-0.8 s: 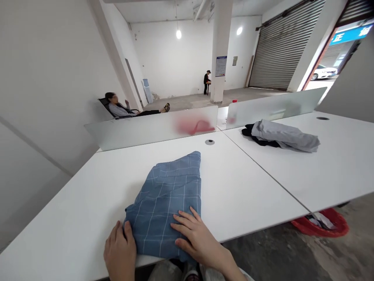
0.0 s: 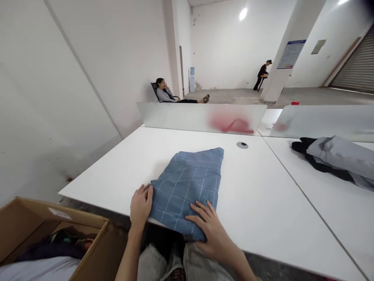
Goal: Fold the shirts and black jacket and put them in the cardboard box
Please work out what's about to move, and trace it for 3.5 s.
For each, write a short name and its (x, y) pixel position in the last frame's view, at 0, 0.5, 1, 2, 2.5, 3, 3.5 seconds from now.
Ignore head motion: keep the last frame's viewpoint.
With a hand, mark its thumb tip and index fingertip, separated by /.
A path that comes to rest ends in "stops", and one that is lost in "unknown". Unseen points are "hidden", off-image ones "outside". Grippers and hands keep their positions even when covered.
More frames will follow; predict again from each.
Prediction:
blue checked shirt: (188, 190) (204, 223) (215, 224) (18, 216) outside outside outside
left hand: (151, 188)/(154, 187) (154, 230)/(156, 233) (193, 189)/(190, 181) outside unknown
right hand: (200, 243)/(185, 219) outside/(230, 259) (229, 181)/(229, 188) (68, 165)/(82, 151) outside (2, 258)/outside (90, 224)/(76, 227)

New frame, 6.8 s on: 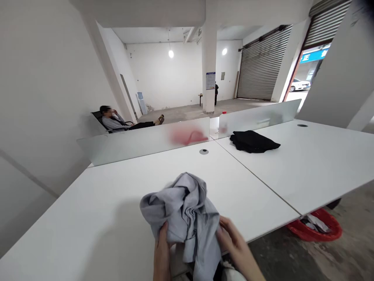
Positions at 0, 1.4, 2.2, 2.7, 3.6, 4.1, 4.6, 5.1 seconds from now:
light grey button-up shirt: (184, 217) (188, 196) (184, 204) (185, 201) (186, 236) (186, 229) (189, 232) (173, 237)
right hand: (216, 230)/(211, 217) (208, 208)/(204, 205) (204, 191)/(202, 181) (210, 199)/(208, 199) (195, 205)/(187, 190) (200, 174)/(196, 175) (220, 176)/(216, 172) (231, 211)/(227, 203)

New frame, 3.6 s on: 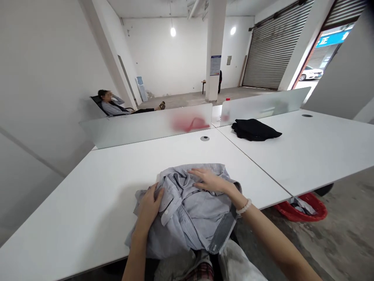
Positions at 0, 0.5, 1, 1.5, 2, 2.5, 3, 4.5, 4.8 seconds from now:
light grey button-up shirt: (186, 209) (186, 202) (189, 206) (174, 209) (181, 203) (183, 205) (158, 202) (187, 198) (184, 200)
left hand: (162, 189)/(160, 184) (147, 182)/(146, 179) (165, 193)/(166, 189) (139, 195)/(136, 186) (185, 182)/(181, 189) (184, 180)/(180, 184) (91, 176)/(85, 185) (150, 157)/(144, 151) (168, 188)/(166, 179)
right hand: (195, 184)/(188, 171) (201, 156)/(197, 157) (220, 158)/(217, 155) (228, 190)/(225, 184) (245, 174)/(241, 173) (227, 222)/(219, 205) (228, 211)/(225, 212) (187, 130)/(185, 122) (180, 181)/(181, 170)

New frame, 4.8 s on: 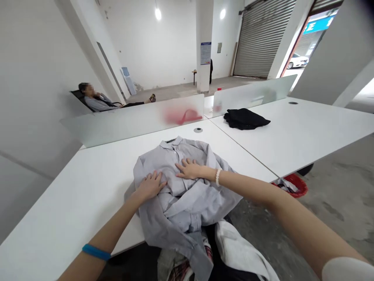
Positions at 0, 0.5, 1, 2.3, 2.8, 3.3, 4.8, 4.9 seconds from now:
light grey button-up shirt: (181, 191) (181, 187) (179, 181) (182, 172) (182, 168) (187, 168) (176, 184) (176, 183)
left hand: (165, 181)/(162, 173) (161, 163)/(159, 157) (160, 153)/(156, 147) (158, 152)/(158, 150) (179, 205)/(174, 203) (82, 243)/(73, 237) unknown
right hand: (176, 174)/(176, 163) (170, 158)/(171, 150) (168, 150)/(169, 143) (261, 169)/(259, 168) (216, 206)/(214, 190) (241, 188)/(237, 188) (172, 154)/(172, 149) (174, 153)/(173, 148)

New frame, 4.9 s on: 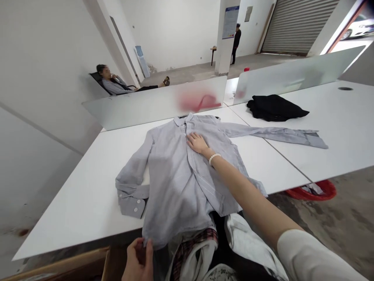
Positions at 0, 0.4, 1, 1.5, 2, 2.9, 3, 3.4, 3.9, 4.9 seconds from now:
light grey button-up shirt: (188, 172) (188, 171) (190, 169) (191, 169) (190, 169) (195, 171) (194, 170) (196, 170) (195, 170) (197, 162)
right hand: (188, 142)/(187, 136) (199, 155)/(200, 157) (226, 188)/(227, 188) (224, 188)/(218, 182) (246, 207)/(236, 193) (269, 206)/(264, 192) (268, 206)/(262, 191) (275, 208)/(266, 196) (305, 152)/(297, 147) (312, 136)/(310, 135)

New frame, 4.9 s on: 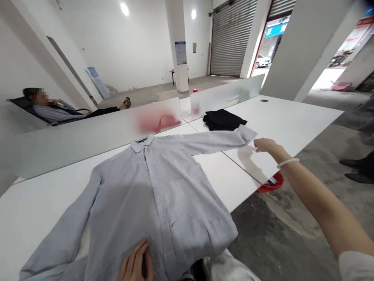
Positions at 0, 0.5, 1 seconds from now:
light grey button-up shirt: (155, 199) (154, 205) (152, 212)
right hand: (254, 143)/(253, 141) (247, 139)/(254, 141) (225, 106)/(220, 103)

